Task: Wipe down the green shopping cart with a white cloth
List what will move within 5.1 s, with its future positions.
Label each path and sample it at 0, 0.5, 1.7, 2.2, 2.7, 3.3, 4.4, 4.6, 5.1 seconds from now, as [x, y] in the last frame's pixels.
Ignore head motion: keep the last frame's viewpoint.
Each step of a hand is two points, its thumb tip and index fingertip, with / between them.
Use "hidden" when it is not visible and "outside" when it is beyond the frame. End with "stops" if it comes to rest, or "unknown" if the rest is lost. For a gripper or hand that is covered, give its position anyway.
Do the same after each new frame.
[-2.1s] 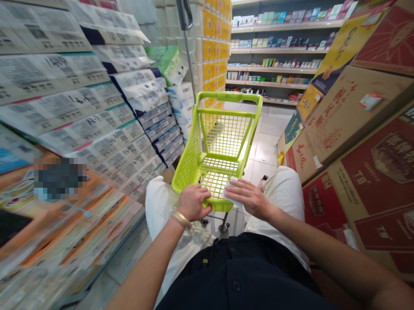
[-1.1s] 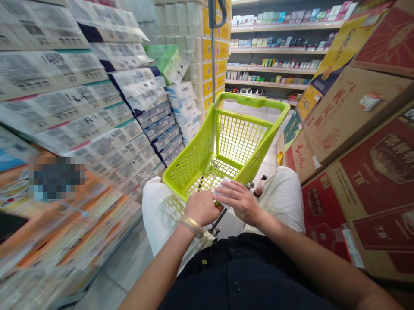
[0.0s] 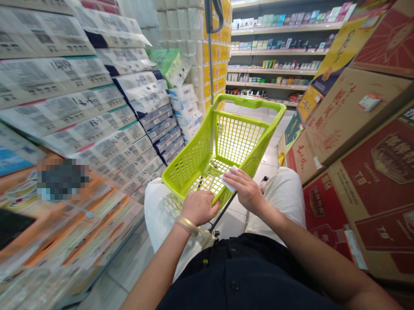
white cloth: [230, 179] [225, 187] [227, 183] [222, 190] [220, 190] [231, 175] [221, 192] [233, 174] [233, 175]
right hand: [232, 189]/[219, 183] [231, 192]/[217, 188] [233, 192]/[219, 185] [230, 195]/[216, 191] [231, 195]/[216, 192] [235, 184]/[222, 179] [230, 197]/[215, 195] [238, 182]/[224, 177] [237, 183]/[222, 178]

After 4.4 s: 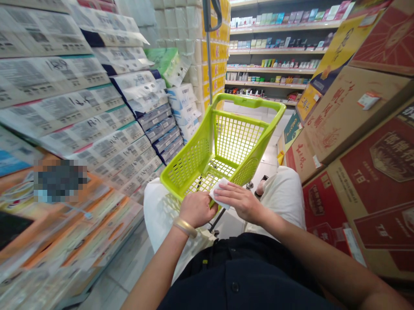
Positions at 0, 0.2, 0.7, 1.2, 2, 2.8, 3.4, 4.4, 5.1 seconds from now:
white cloth: [220, 192] [232, 174] [232, 175] [227, 182] [233, 174] [232, 170] [221, 175] [231, 169] [223, 177]
left hand: [217, 203]/[211, 204] [217, 202]/[211, 206] [217, 202]/[211, 206] [217, 202]/[211, 206] [218, 202]/[212, 206] [223, 191]/[219, 187] [215, 192]/[213, 189] [213, 193]/[210, 191] [212, 194]/[209, 193]
right hand: [230, 197]/[214, 195] [238, 182]/[224, 177] [236, 183]/[222, 179] [234, 187]/[220, 183] [238, 180]/[224, 175] [234, 177]/[221, 171] [230, 178]/[216, 176] [236, 175]/[222, 171] [233, 180]/[219, 177]

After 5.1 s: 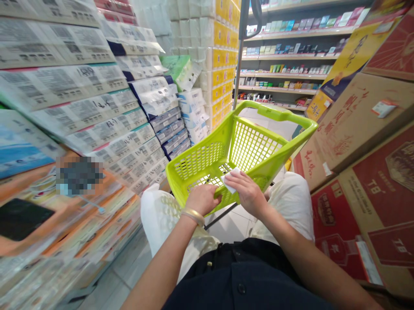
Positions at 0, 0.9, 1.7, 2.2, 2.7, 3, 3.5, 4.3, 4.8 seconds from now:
white cloth: [231, 180] [231, 182] [238, 175] [232, 182] [236, 180] [247, 171] [245, 173] [257, 165] [252, 169]
right hand: [240, 183]/[226, 179] [240, 185]/[226, 181] [245, 181]/[232, 176] [241, 186]/[228, 182] [245, 184]/[231, 179] [251, 179]/[238, 173] [253, 178]/[239, 173] [259, 174]/[246, 168] [256, 176]/[242, 170]

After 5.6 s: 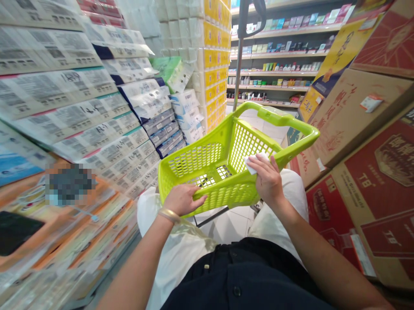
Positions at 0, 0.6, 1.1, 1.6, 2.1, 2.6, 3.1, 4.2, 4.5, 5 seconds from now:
green shopping cart: [230, 163] [228, 162] [228, 162] [228, 161] [228, 161] [229, 162] [228, 161] [225, 149] [224, 145] [225, 143]
white cloth: [255, 164] [242, 174] [248, 171] [259, 166] [260, 166] [252, 168] [256, 164] [280, 140] [291, 131] [282, 130]
left hand: [206, 195]/[198, 197] [233, 184]/[229, 171] [233, 187]/[226, 182] [225, 187]/[221, 181] [224, 187]/[221, 181] [224, 187]/[221, 182] [223, 188]/[221, 183] [214, 165]/[212, 168] [212, 159]/[210, 163] [212, 154]/[210, 160]
right hand: [257, 172]/[242, 165] [252, 178]/[237, 174] [258, 175]/[243, 171] [267, 172]/[251, 168] [268, 172]/[253, 168] [259, 174]/[243, 171] [262, 171]/[246, 168] [283, 147]/[268, 144] [291, 139]/[277, 135] [283, 137]/[269, 135]

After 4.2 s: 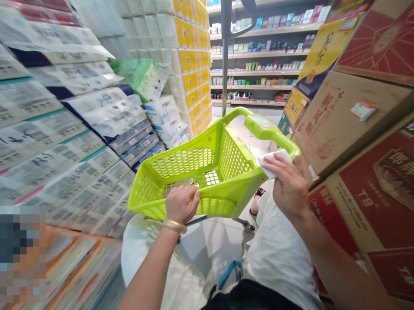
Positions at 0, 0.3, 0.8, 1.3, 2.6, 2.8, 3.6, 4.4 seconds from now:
green shopping cart: [211, 170] [210, 163] [210, 160] [210, 162] [203, 158] [202, 158] [203, 159] [204, 156]
white cloth: [273, 163] [285, 151] [274, 149] [262, 156] [247, 155] [264, 143] [269, 151] [264, 151]
left hand: [199, 192]/[198, 193] [196, 184]/[195, 187] [197, 177]/[195, 182] [196, 178]/[195, 183] [231, 169]/[228, 168] [227, 173]/[225, 171] [220, 175]/[217, 174] [212, 175]/[208, 175]
right hand: [277, 171]/[260, 167] [286, 161]/[270, 156] [276, 158]/[260, 155] [273, 159]/[257, 158] [257, 157]/[242, 156] [266, 152]/[250, 148] [277, 159]/[261, 156] [272, 160]/[258, 154]

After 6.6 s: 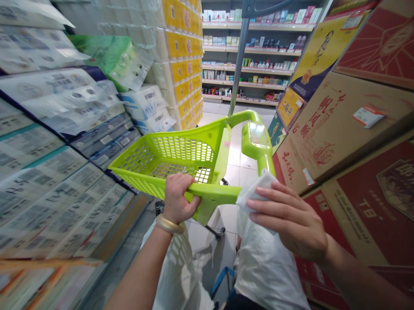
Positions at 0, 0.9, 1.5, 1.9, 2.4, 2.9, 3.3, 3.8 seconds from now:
green shopping cart: [199, 164] [199, 166] [195, 166] [195, 168] [198, 162] [200, 151] [201, 150] [197, 148]
white cloth: [256, 194] [264, 186] [261, 182] [261, 168] [252, 148] [223, 147] [210, 141] [196, 148]
left hand: [200, 191]/[195, 192] [199, 192]/[196, 193] [250, 209]/[241, 200] [252, 224]/[228, 227] [219, 216]/[201, 222] [221, 184]/[202, 181] [208, 176]/[195, 172] [200, 175]/[189, 171]
right hand: [270, 214]/[253, 214] [275, 200]/[258, 200] [271, 196]/[255, 190] [271, 179]/[252, 177] [261, 156]/[242, 155] [235, 151]/[214, 151] [219, 143]/[204, 142] [211, 145]/[195, 146]

